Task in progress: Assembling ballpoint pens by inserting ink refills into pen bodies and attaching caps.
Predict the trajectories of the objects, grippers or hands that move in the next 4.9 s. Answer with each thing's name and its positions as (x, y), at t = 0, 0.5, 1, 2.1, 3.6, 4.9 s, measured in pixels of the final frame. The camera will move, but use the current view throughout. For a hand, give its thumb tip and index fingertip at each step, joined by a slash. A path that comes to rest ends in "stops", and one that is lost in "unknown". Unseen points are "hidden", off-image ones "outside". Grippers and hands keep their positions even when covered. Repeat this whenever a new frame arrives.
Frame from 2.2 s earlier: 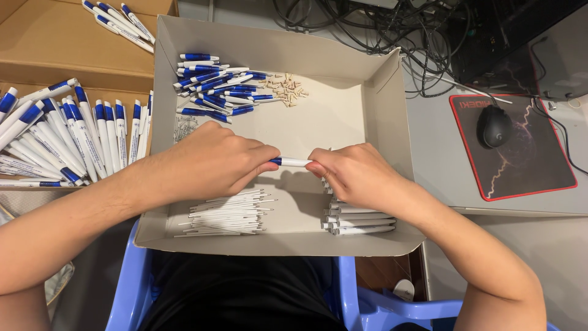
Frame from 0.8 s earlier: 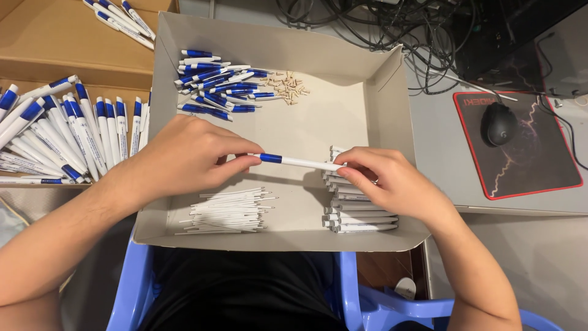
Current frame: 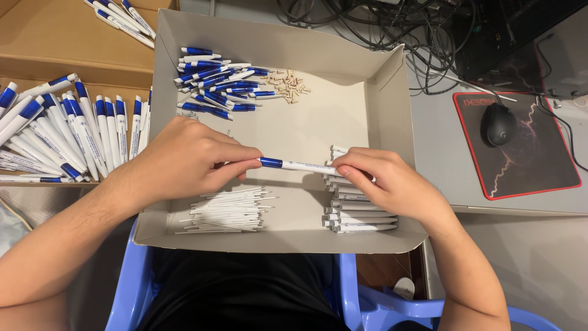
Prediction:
right hand: (343, 165)/(331, 173) (340, 178)/(335, 169) (343, 174)/(334, 172) (344, 169)/(333, 177) (338, 181)/(332, 175) (339, 180)/(333, 173)

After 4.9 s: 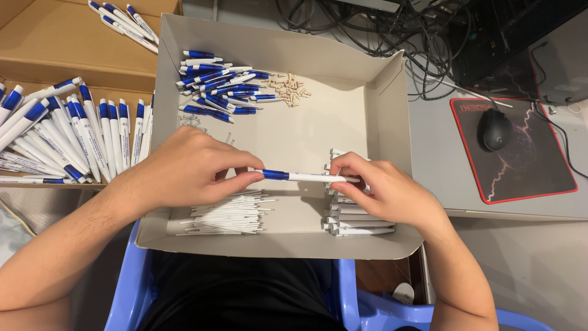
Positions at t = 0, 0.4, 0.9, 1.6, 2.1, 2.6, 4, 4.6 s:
blue pen cap with white clip: (273, 175) (273, 176) (273, 174) (275, 172) (273, 171) (268, 158) (272, 62) (211, 61)
left hand: (251, 173)/(262, 174) (251, 171)/(245, 187) (263, 189)/(266, 169) (257, 171)/(242, 189) (267, 188)/(267, 168) (256, 157)/(265, 155) (260, 54)/(268, 55) (194, 49)/(188, 49)

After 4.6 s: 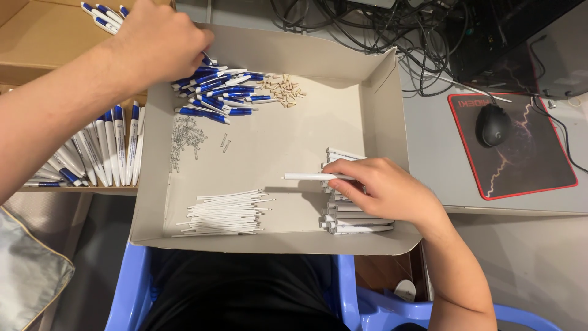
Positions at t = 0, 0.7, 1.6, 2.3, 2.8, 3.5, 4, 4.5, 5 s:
thin white ink refill: hidden hidden (274, 167) (246, 154) (235, 171) hidden hidden hidden hidden
small metal spring: hidden hidden hidden (282, 161) (282, 162) (281, 167) (276, 183) stops
left hand: (188, 48)/(182, 48) (277, 181)/(302, 175) (255, 169)/(264, 172) (204, 148)/(209, 152) (201, 162)/(198, 166) (208, 190)/(217, 194) (258, 186)/(273, 162) (274, 194)/(290, 191) (275, 190)/(284, 188)
right hand: (333, 184)/(324, 177) (336, 180)/(319, 175) (339, 176)/(320, 169) (341, 174)/(323, 169) (340, 174)/(323, 169) (339, 175)/(321, 170) (333, 181)/(317, 179) stops

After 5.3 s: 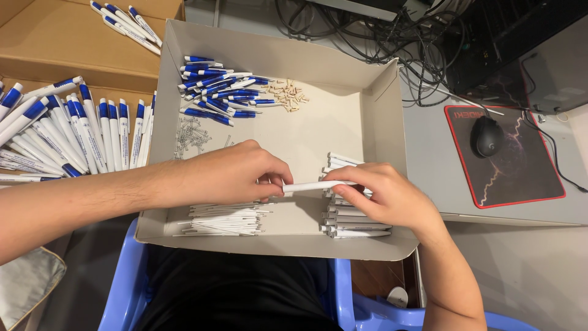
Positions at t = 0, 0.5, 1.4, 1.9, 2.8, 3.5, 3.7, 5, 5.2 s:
white pen barrel: (317, 186) (333, 173) (361, 208) (358, 210) hidden hidden hidden hidden hidden
left hand: (278, 191)/(287, 191) (228, 138)/(230, 140) (207, 120)/(188, 117) (126, 70)/(122, 66) (142, 123)/(140, 120) (104, 78)/(121, 83) (131, 118)/(146, 109) (116, 111)/(142, 115) (119, 119)/(138, 114)
right hand: (339, 185)/(321, 181) (356, 173)/(339, 170) (379, 210)/(367, 206) (373, 223)/(374, 215) (378, 211)/(369, 202) (377, 197)/(371, 190) (374, 193)/(366, 189) (366, 194)/(360, 192) (367, 194)/(359, 192)

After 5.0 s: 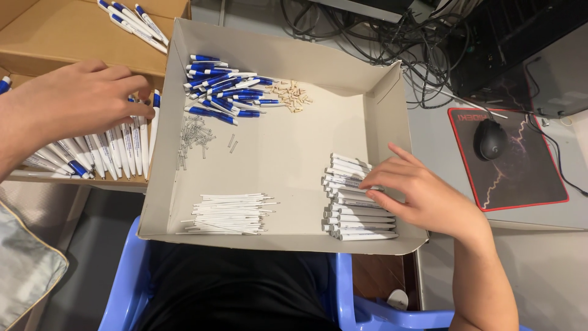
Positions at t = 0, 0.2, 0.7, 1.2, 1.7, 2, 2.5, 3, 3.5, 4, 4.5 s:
white pen with blue cap: hidden hidden (106, 67) (193, 60) (295, 160) (296, 162) (298, 161) (303, 177) (300, 172) stops
left hand: (121, 109)/(146, 113) (124, 117)/(142, 112) (66, 49)/(77, 35) (180, 91)/(191, 77) (269, 167)/(269, 156) (259, 165)/(265, 160) (259, 162)/(265, 157) (265, 182)/(268, 167) (271, 182)/(271, 162) (268, 173)/(262, 165) (272, 173)/(243, 179)
right hand: (369, 195)/(363, 193) (370, 195)/(362, 193) (373, 178)/(364, 173) (352, 153)/(343, 124) (322, 170)/(313, 169) (324, 169)/(324, 177) (327, 170)/(319, 170) (344, 183)/(335, 180) (336, 177)/(328, 173) (334, 176)/(331, 179) (336, 174)/(331, 178)

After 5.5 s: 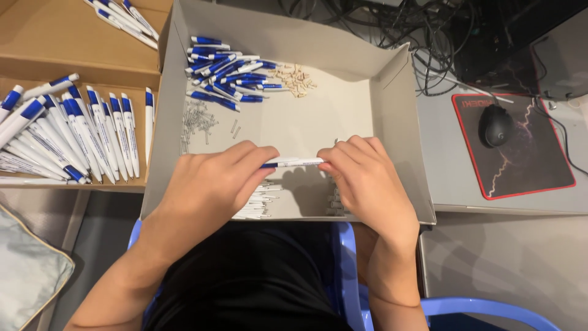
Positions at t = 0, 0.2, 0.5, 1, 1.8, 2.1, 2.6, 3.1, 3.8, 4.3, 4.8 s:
left hand: (269, 169)/(271, 157) (271, 167)/(259, 164) (274, 174)/(254, 172) (263, 166)/(277, 153) (272, 174)/(274, 161) (269, 176)/(276, 160) (264, 170)/(268, 161) (267, 170)/(272, 160) (267, 172)/(272, 163) (268, 174)/(269, 167) (268, 177)/(269, 169)
right hand: (325, 161)/(325, 164) (327, 161)/(327, 167) (332, 162)/(329, 172) (327, 165)/(333, 177) (323, 169)/(328, 173) (321, 165)/(324, 165) (324, 162)/(324, 163) (324, 164)/(324, 164) (320, 170)/(320, 165) stops

